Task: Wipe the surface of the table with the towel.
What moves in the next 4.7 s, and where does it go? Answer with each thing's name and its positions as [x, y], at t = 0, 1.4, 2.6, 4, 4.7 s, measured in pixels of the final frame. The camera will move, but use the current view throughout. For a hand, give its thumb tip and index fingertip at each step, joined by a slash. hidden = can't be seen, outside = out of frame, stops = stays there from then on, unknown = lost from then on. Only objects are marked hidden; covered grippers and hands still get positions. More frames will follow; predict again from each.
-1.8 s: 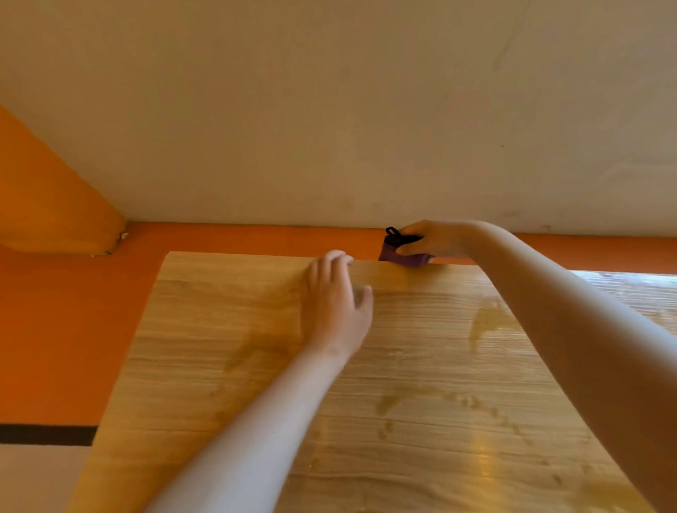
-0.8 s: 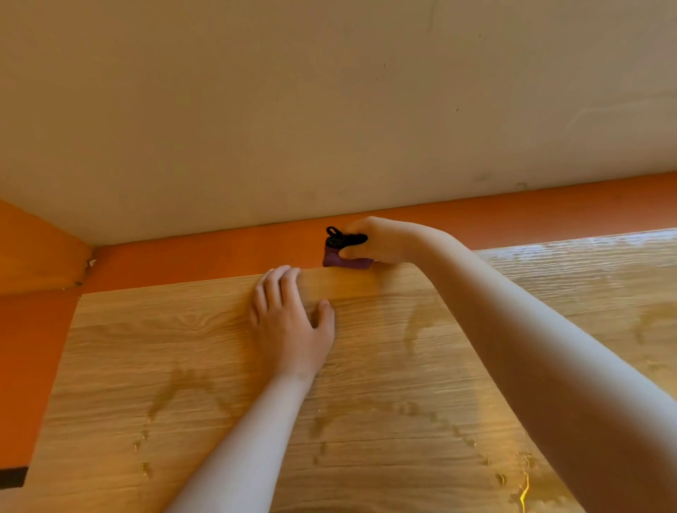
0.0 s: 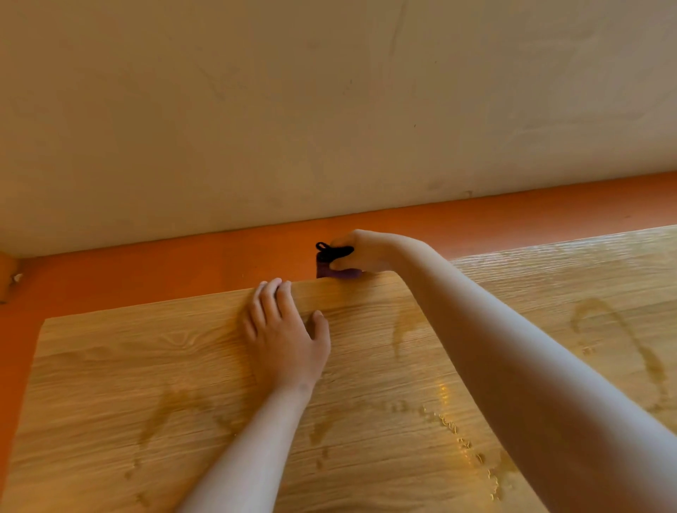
purple and black towel: [334, 261] [461, 245] [554, 230] outside outside
left hand: [314, 312]/[286, 287] [313, 305]/[291, 288] [543, 258]/[505, 255] stops
right hand: [331, 266]/[323, 261] [459, 250]/[453, 249] [557, 234]/[545, 231] outside outside

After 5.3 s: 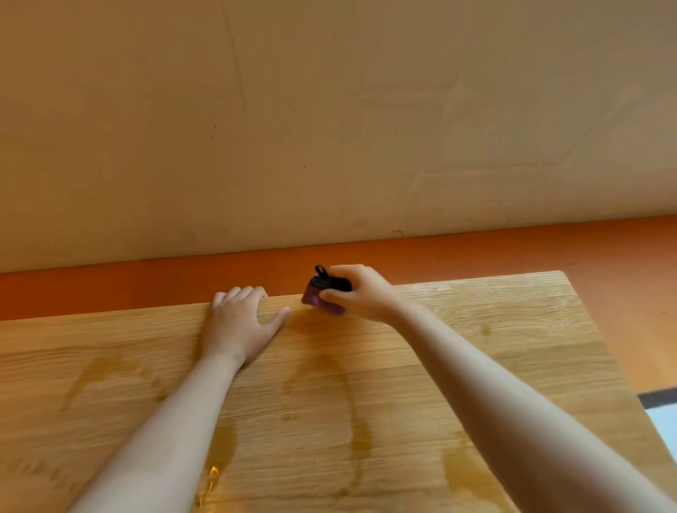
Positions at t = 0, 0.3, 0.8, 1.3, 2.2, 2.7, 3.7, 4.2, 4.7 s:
purple and black towel: [326, 292] [319, 338] outside outside outside outside outside outside outside
left hand: [286, 307]/[265, 306] [277, 308]/[269, 289] outside outside outside outside outside outside outside
right hand: [323, 294]/[322, 292] [315, 333]/[313, 327] outside outside outside outside outside outside outside

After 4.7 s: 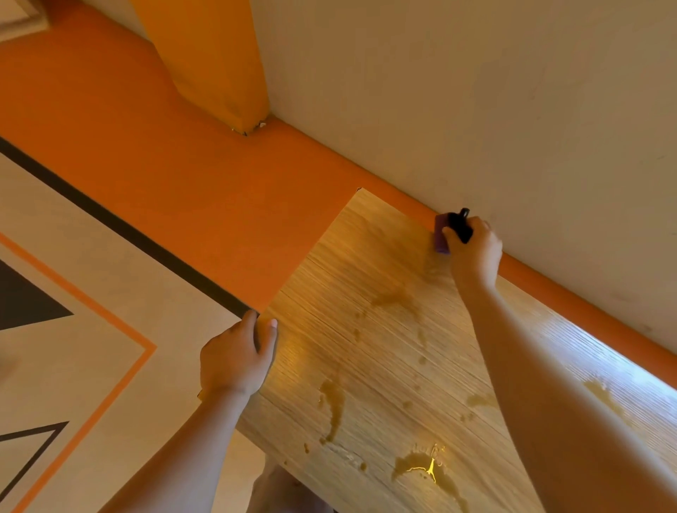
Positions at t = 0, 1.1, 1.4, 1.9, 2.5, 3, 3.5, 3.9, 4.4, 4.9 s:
purple and black towel: [452, 231] [288, 276] [352, 249] [309, 296] [389, 266] [451, 239] [330, 332] [459, 270] [333, 339] [284, 353]
left hand: [271, 323]/[263, 334] [271, 320]/[260, 336] [270, 317]/[259, 333] [272, 321]/[259, 335] [271, 320]/[258, 335] [272, 321]/[259, 337] [273, 320]/[259, 337] [272, 321]/[258, 339] [273, 319]/[260, 339] [230, 377]/[222, 383]
right hand: [451, 229]/[461, 221] [285, 276]/[289, 275] [349, 252]/[350, 249] [310, 299]/[309, 288] [389, 269]/[392, 255] [452, 240]/[458, 229] [331, 335]/[332, 317] [460, 270]/[467, 265] [333, 340]/[337, 323] [281, 357]/[288, 348]

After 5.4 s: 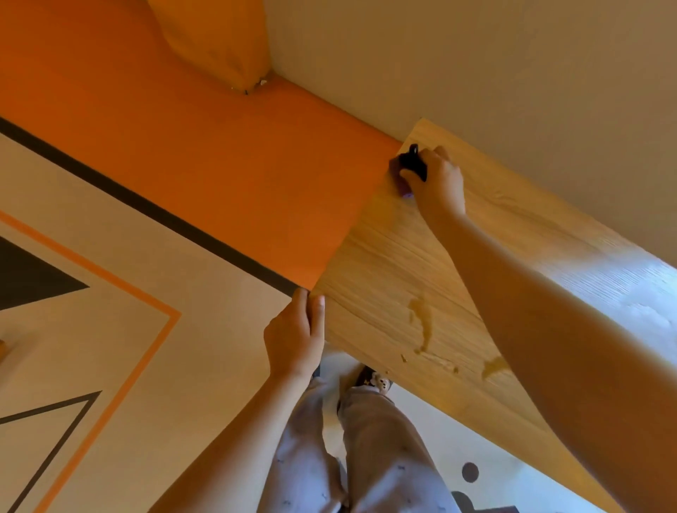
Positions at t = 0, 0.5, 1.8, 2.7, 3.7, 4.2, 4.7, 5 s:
purple and black towel: [407, 170] [345, 255] [356, 346] [443, 297] [460, 351] [480, 348] [444, 383] [474, 288]
left hand: [314, 295]/[312, 308] [315, 303]/[316, 312] [332, 267]/[331, 278] [332, 266]/[330, 286] [338, 270]/[325, 289] [337, 269]/[322, 288] [388, 281]/[382, 248] [398, 279]/[394, 249]
right hand: [412, 169]/[415, 167] [346, 255]/[345, 246] [355, 350]/[357, 331] [445, 301]/[447, 288] [455, 352]/[463, 345] [477, 351]/[486, 340] [442, 388]/[444, 370] [473, 291]/[476, 278]

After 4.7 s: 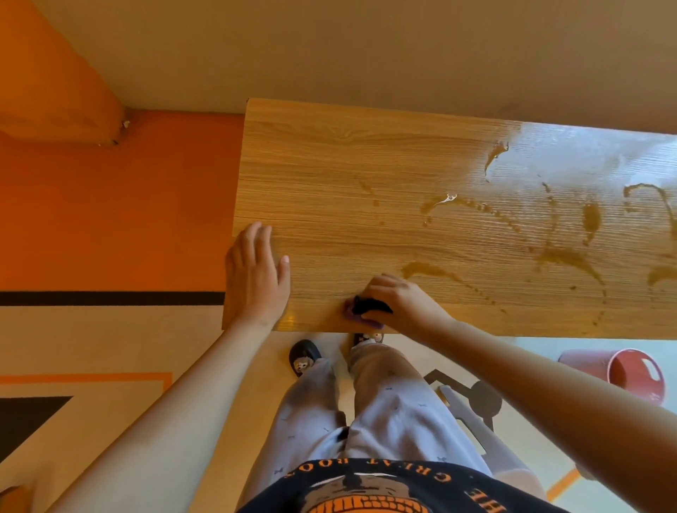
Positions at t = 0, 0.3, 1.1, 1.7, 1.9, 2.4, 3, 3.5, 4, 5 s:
purple and black towel: [366, 310] [357, 222] [359, 187] [342, 212] [348, 128] [406, 110] [459, 119] [365, 116] [474, 130] [427, 171]
left hand: [282, 255]/[264, 230] [294, 248]/[280, 225] stops
right hand: [365, 315]/[363, 300] [356, 226]/[355, 214] [360, 190]/[356, 179] [343, 214]/[334, 203] [348, 130]/[345, 120] [404, 108]/[411, 106] [459, 115]/[467, 117] [368, 112]/[371, 113] [473, 128]/[478, 131] [426, 171]/[432, 174]

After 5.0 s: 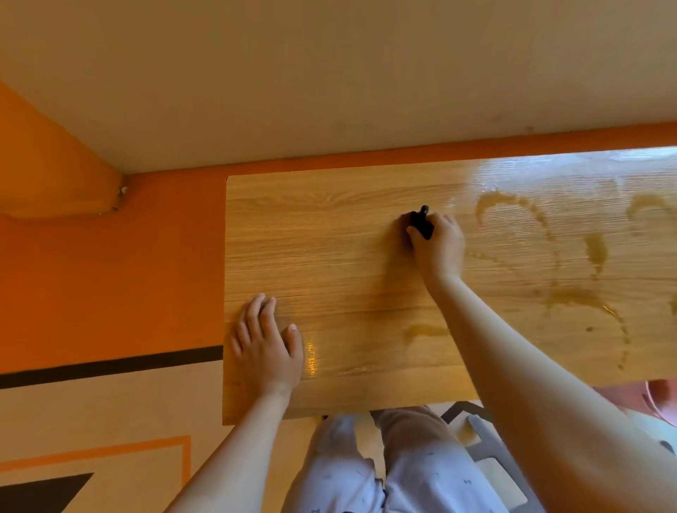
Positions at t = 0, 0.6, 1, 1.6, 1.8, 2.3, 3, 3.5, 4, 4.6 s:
purple and black towel: [416, 226] [474, 248] [353, 280] [493, 287] [410, 299] [469, 314] [409, 350] [396, 368] [498, 378] [413, 393]
right hand: [414, 227]/[421, 228] [469, 249]/[479, 245] [350, 283]/[358, 280] [491, 287]/[500, 286] [408, 303]/[412, 298] [466, 317]/[472, 310] [405, 354]/[414, 352] [393, 375]/[401, 371] [493, 378]/[499, 377] [413, 398]/[423, 398]

